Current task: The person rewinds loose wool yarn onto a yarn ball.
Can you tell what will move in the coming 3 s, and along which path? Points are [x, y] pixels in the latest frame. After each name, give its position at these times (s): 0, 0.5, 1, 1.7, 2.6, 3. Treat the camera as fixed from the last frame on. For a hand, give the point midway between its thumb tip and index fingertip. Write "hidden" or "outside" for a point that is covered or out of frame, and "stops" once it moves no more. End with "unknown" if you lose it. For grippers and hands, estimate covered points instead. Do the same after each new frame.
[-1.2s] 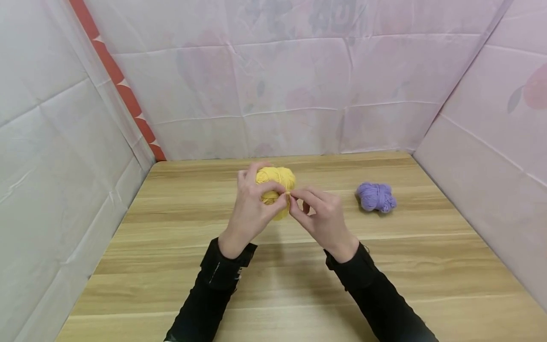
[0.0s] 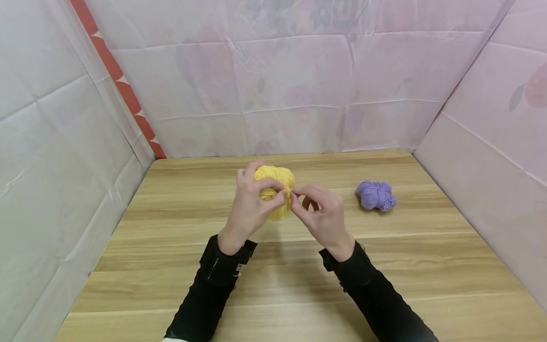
yellow yarn ball: [273, 191] [272, 191] [267, 187] [255, 164] [277, 183] hidden
left hand: [291, 195] [289, 194] [284, 186] [261, 161] [275, 166] unknown
right hand: [301, 196] [297, 197] [310, 189] [309, 212] [305, 206] unknown

